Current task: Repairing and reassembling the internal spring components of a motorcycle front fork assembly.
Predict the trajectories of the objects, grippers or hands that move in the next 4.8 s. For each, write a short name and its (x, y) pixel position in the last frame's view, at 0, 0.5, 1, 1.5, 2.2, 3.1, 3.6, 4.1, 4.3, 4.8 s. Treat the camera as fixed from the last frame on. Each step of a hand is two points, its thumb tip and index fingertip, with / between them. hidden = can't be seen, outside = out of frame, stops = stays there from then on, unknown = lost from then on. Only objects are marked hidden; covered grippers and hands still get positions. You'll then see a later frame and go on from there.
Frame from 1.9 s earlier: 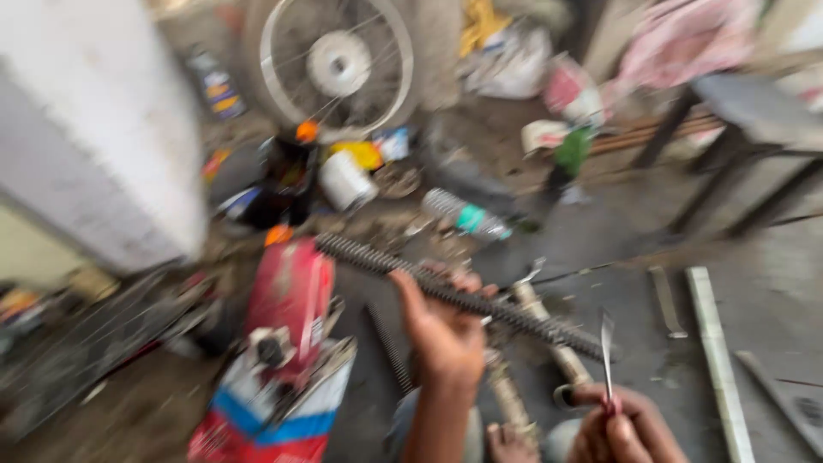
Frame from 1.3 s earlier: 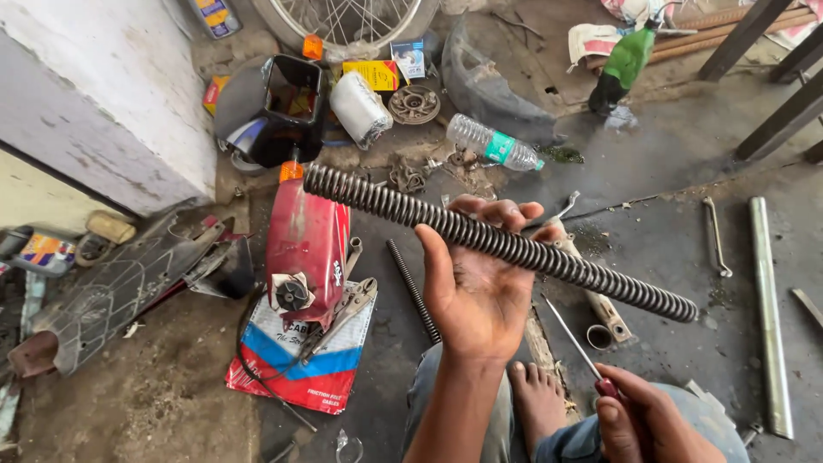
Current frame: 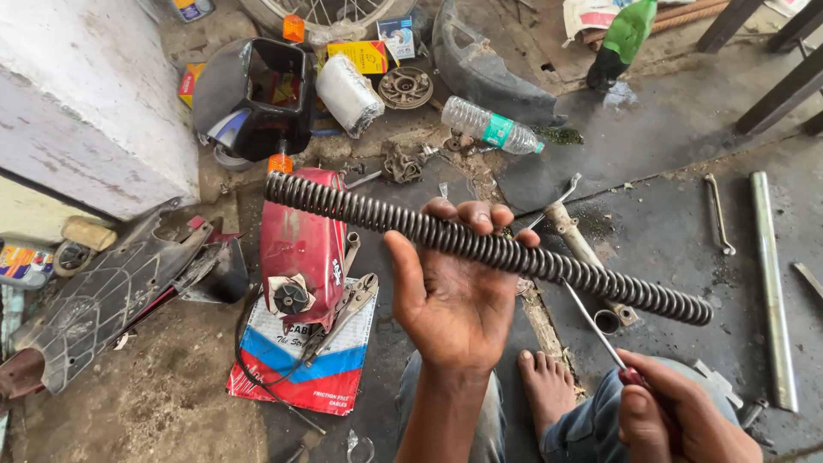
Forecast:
long steel fork coil spring: (489, 250) (514, 255) (514, 250) (522, 250) (528, 258) (532, 262) (532, 262) (540, 267) (545, 267) (555, 260)
red-handled screwdriver: (617, 360) (610, 369) (616, 357) (615, 359) (608, 360) (624, 359) (613, 354) (628, 359) (644, 361) (663, 352)
left hand: (387, 238)/(448, 213) (383, 235)/(430, 214) (397, 234)/(446, 215) (411, 234)/(455, 223) (405, 237)/(447, 228) (404, 237)/(446, 230) (406, 237)/(450, 230) (414, 239)/(457, 236) (436, 245)/(474, 246) (506, 255)/(497, 237)
right hand: (631, 381)/(632, 357) (631, 390)/(630, 366) (626, 378)/(630, 357) (628, 378)/(628, 359) (607, 384)/(624, 361) (646, 388)/(628, 356) (615, 387)/(626, 359) (621, 370)/(649, 365) (633, 365)/(662, 359) (652, 359)/(685, 366)

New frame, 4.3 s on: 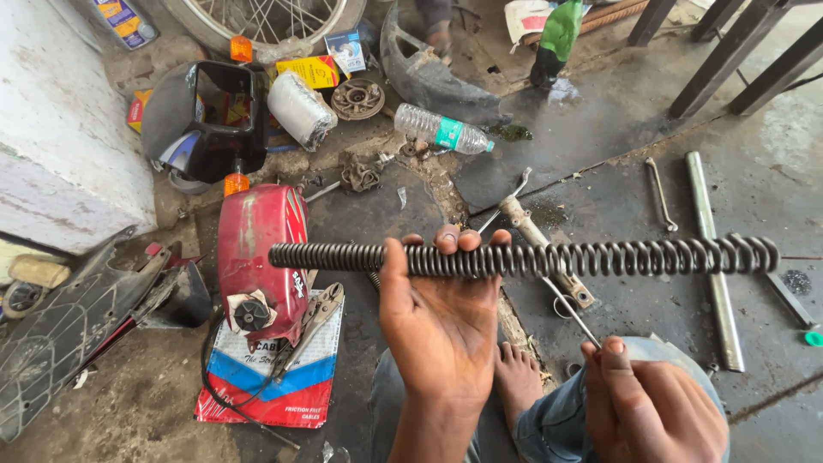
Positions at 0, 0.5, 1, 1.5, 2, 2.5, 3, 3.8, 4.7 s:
long steel fork coil spring: (492, 261) (496, 254) (459, 237) (495, 230) (459, 258) (426, 259) (423, 258) stops
red-handled screwdriver: (595, 342) (614, 331) (684, 308) (664, 330) (617, 355) (645, 375) (628, 384) (622, 360) (629, 365)
left hand: (387, 250)/(423, 247) (448, 253)/(441, 237) (370, 244)/(382, 226) (430, 211)/(451, 215) (417, 203)/(437, 217) (375, 209)/(397, 225) (369, 210)/(395, 227) (364, 211)/(370, 212) (366, 208)/(360, 196)
right hand: (588, 347)/(609, 338) (605, 339)/(633, 342) (703, 337)/(667, 317) (683, 355)/(646, 336) (629, 368)/(634, 348) (661, 388)/(668, 378) (638, 392)/(652, 380) (625, 376)/(640, 360) (639, 375)/(650, 368)

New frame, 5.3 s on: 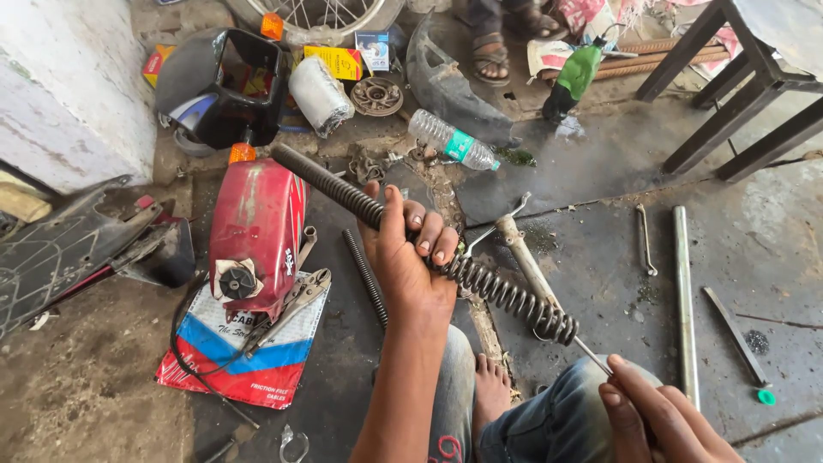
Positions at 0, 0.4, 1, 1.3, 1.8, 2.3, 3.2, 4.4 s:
long steel fork coil spring: (423, 244) (399, 237) (394, 235) (398, 237) (403, 237) (426, 243) (414, 249) (421, 242)
red-handled screwdriver: (604, 368) (569, 387) (545, 397) (545, 388) (563, 378) (571, 386) (546, 388) (566, 388)
left hand: (386, 190)/(376, 177) (369, 190)/(362, 166) (359, 188)/(353, 157) (364, 189)/(355, 157) (371, 190)/(361, 158) (401, 192)/(390, 157) (384, 199)/(373, 160) (404, 197)/(392, 161)
right hand: (609, 387)/(619, 359) (584, 397)/(581, 381) (571, 392)/(549, 429) (571, 392)/(540, 404) (569, 395)/(586, 384) (577, 403)/(588, 389) (573, 401)/(545, 408) (563, 389)/(580, 388)

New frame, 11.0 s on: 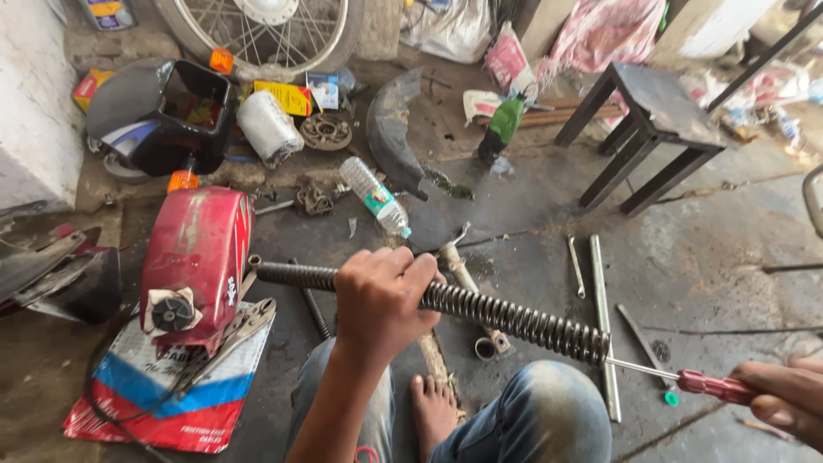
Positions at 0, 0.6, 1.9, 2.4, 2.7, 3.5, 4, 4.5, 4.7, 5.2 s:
long steel fork coil spring: (418, 295) (412, 290) (403, 289) (402, 285) (416, 285) (410, 275) (417, 249) (421, 251) (421, 252) (407, 241)
red-handled screwdriver: (671, 377) (629, 404) (634, 382) (620, 379) (602, 352) (578, 335) (647, 300) (584, 284) (581, 280) (561, 291)
left hand: (437, 279)/(423, 280) (431, 269)/(419, 270) (422, 294)/(420, 281) (415, 254)/(414, 276) (435, 287)/(427, 275) (437, 277)/(423, 269) (421, 236)/(423, 241) (429, 241)/(430, 241) (427, 242)/(430, 242) (414, 237)/(407, 231)
right hand: (753, 410)/(737, 382) (720, 418)/(699, 417) (646, 409)/(658, 379) (636, 402)/(643, 376) (608, 375)/(617, 348) (577, 355)/(587, 330) (663, 345)/(645, 315) (595, 305)/(598, 282) (588, 304)/(592, 280) (578, 307)/(584, 287)

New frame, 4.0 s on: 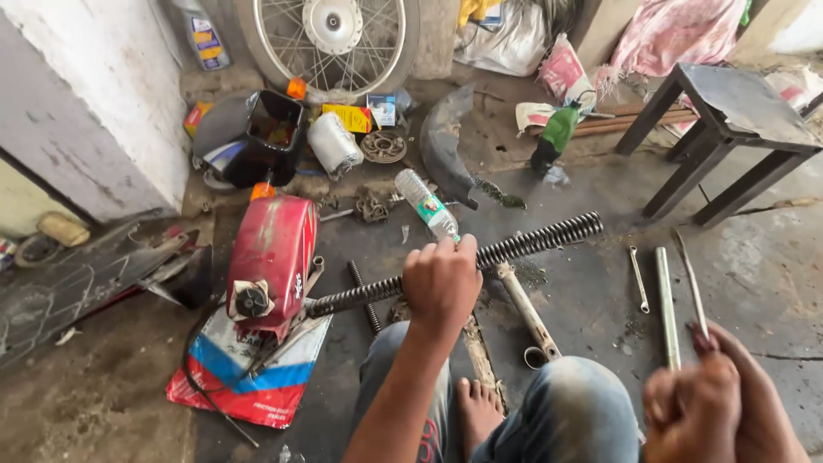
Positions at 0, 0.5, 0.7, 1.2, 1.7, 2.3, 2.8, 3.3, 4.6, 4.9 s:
long steel fork coil spring: (457, 264) (460, 265) (460, 266) (448, 256) (456, 265) (463, 274) (465, 274) (464, 275) (459, 279) (456, 281)
red-handled screwdriver: (702, 324) (620, 302) (618, 298) (598, 309) (610, 320) (623, 320) (624, 317) (620, 317) hidden (586, 334)
left hand: (461, 252)/(462, 256) (468, 256)/(469, 256) (467, 257)/(468, 257) (455, 253)/(448, 247) (467, 270)/(456, 249) (476, 284)/(467, 261) (476, 284)/(467, 261) (476, 285)/(468, 266) (473, 284)/(466, 257) (468, 288)/(460, 265)
right hand: (720, 374)/(700, 341) (631, 324)/(636, 300) (625, 322)/(630, 299) (615, 325)/(622, 305) (624, 342)/(625, 318) (637, 339)/(636, 318) (637, 339)/(640, 317) (630, 335)/(637, 314) unknown

